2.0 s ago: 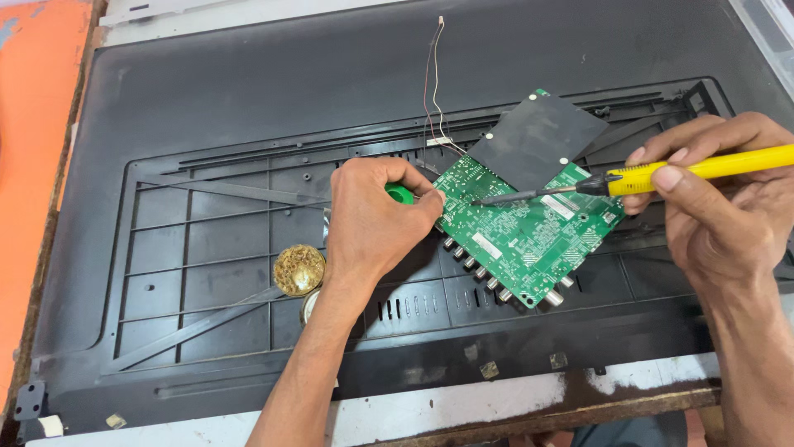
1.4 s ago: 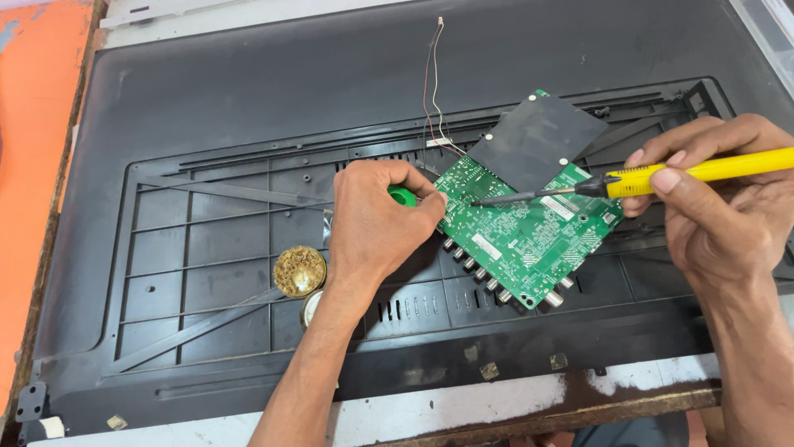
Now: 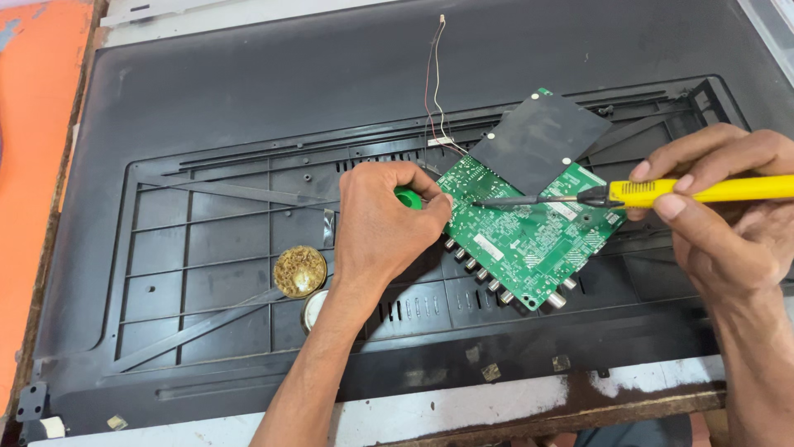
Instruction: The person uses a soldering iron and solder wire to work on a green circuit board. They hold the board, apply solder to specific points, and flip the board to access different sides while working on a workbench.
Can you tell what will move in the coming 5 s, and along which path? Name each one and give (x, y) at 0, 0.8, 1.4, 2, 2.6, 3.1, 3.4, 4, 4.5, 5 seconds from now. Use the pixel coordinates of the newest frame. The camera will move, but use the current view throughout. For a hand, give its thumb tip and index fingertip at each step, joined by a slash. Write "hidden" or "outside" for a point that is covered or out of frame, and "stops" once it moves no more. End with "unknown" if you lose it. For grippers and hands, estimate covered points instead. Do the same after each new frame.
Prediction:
yellow soldering iron: (641, 192) (655, 186) (650, 183) (658, 172) (648, 166) (646, 167) (645, 170) (642, 173) stops
right hand: (661, 195)/(688, 185) (695, 185)/(714, 177) (685, 168)/(708, 170) (707, 143)/(718, 155) (690, 129)/(701, 147) (687, 131)/(696, 148) (687, 137)/(702, 149) (687, 144)/(701, 162) (680, 151)/(698, 167) (683, 152)/(700, 160)

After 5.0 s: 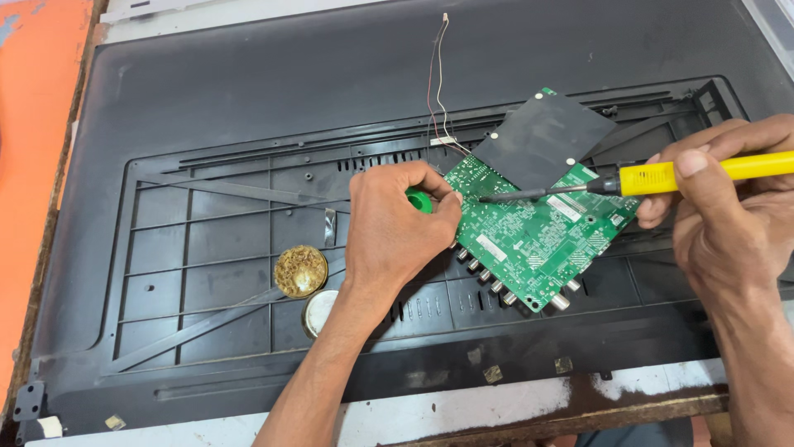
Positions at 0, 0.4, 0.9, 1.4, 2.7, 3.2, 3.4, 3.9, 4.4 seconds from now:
yellow soldering iron: (648, 179) (648, 179) (650, 179) (655, 182) (643, 196) (645, 195) (653, 190) (643, 195) (661, 191)
right hand: (692, 152)/(710, 160) (689, 152)/(704, 165) (693, 154)/(709, 163) (699, 158)/(716, 170) (686, 185)/(698, 180) (690, 192)/(713, 181) (699, 188)/(720, 178) (683, 187)/(707, 181) (719, 189)/(732, 187)

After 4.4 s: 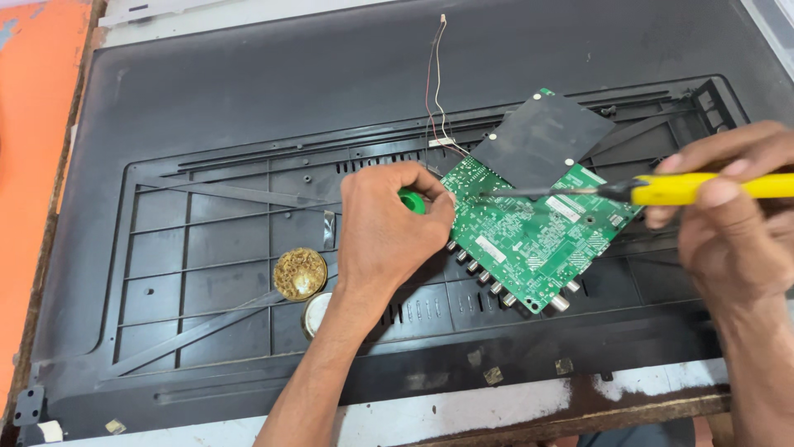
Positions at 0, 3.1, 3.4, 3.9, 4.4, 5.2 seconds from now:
green solder wire spool: (412, 201) (327, 172) (330, 175) (337, 179) stops
left hand: (447, 195)/(443, 194) (355, 194)/(339, 162) (377, 176)/(367, 156) (462, 208)/(475, 196) (470, 209)/(476, 198) (469, 207)/(473, 198)
right hand: (714, 188)/(728, 186) outside (576, 242)/(561, 185) (510, 228)/(513, 190) (507, 232)/(509, 193) (505, 232)/(509, 203)

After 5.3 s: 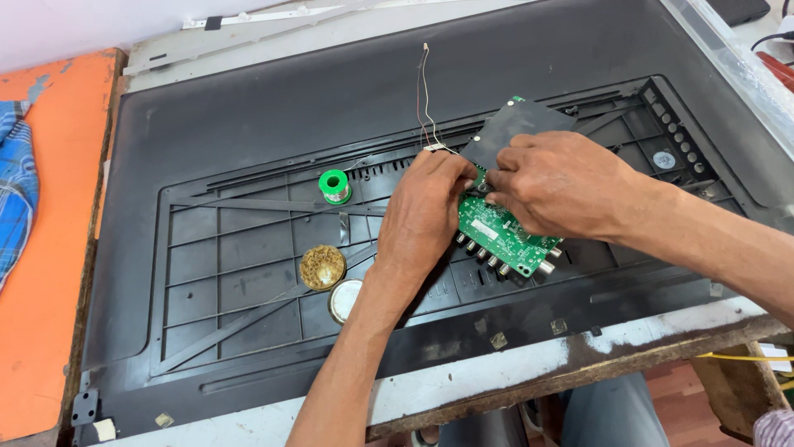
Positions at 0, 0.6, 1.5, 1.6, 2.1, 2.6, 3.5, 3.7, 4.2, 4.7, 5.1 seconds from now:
small black wire cutters: (486, 189) (500, 183) (486, 191) (485, 191) (484, 189) (638, 148) outside outside outside outside outside
left hand: (464, 183)/(468, 176) (455, 178)/(456, 167) (458, 195)/(462, 190) (458, 196)/(463, 191) (457, 195)/(463, 187) (453, 171)/(453, 167) outside outside (765, 303)/outside (511, 309)/(515, 280) (527, 314)/(471, 256)
right hand: (497, 205)/(502, 183) (512, 199)/(513, 174) (497, 210)/(502, 183) (496, 210)/(502, 185) (493, 202)/(509, 185) (635, 165)/(645, 133) outside outside outside (737, 252)/(764, 202) (586, 158)/(563, 111)

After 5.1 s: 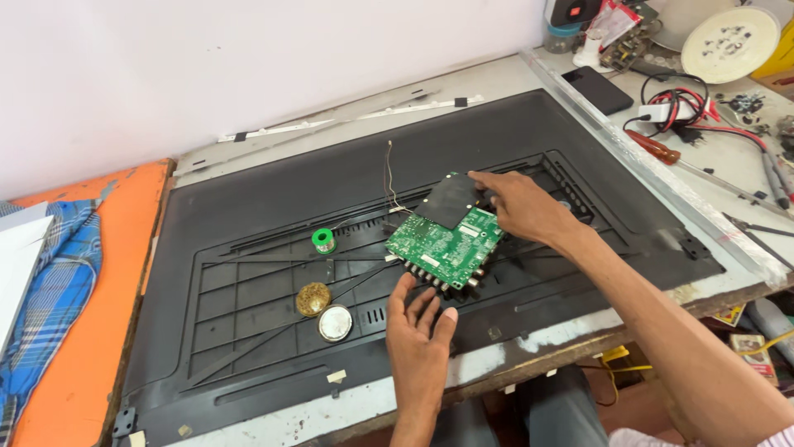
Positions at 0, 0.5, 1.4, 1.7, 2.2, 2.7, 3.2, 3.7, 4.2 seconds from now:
green circuit board: (444, 233) (449, 234) (484, 130) (465, 135) (434, 175) (439, 200) (447, 199) stops
left hand: (453, 312)/(413, 274) (445, 303)/(409, 273) (427, 174)/(409, 148) (428, 157)/(390, 130) (371, 165)/(338, 148) (389, 166)/(347, 141) (399, 161)/(359, 137) stops
right hand: (492, 199)/(471, 169) (474, 293)/(454, 254) (553, 87)/(533, 91) (546, 135)/(527, 131) (494, 196)/(486, 168) (483, 187)/(474, 179) (488, 180)/(483, 172) (497, 173)/(484, 173) (496, 177)/(486, 177)

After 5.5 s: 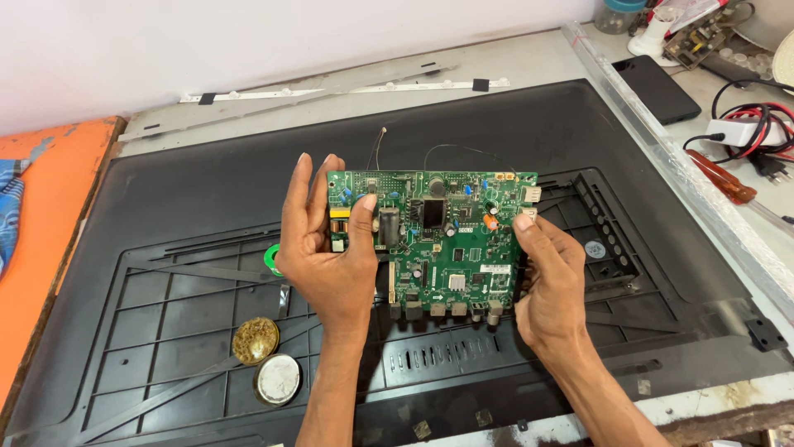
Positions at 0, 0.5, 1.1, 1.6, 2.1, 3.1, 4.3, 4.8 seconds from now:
green circuit board: (438, 240) (450, 225) (465, 206) (457, 206) (458, 219) (480, 231) (474, 221) (463, 213)
left hand: (368, 197)/(307, 155) (387, 202)/(312, 158) (419, 216)/(355, 155) (396, 221)/(343, 159) (398, 223)/(353, 163) (423, 231)/(413, 195) (413, 242)/(396, 193) (445, 236)/(414, 188)
right hand: (524, 220)/(491, 219) (539, 220)/(507, 212) (565, 213)/(527, 202) (558, 205)/(519, 201) (558, 208)/(517, 215) (582, 223)/(537, 215) (583, 209)/(556, 212) (546, 222)/(523, 211)

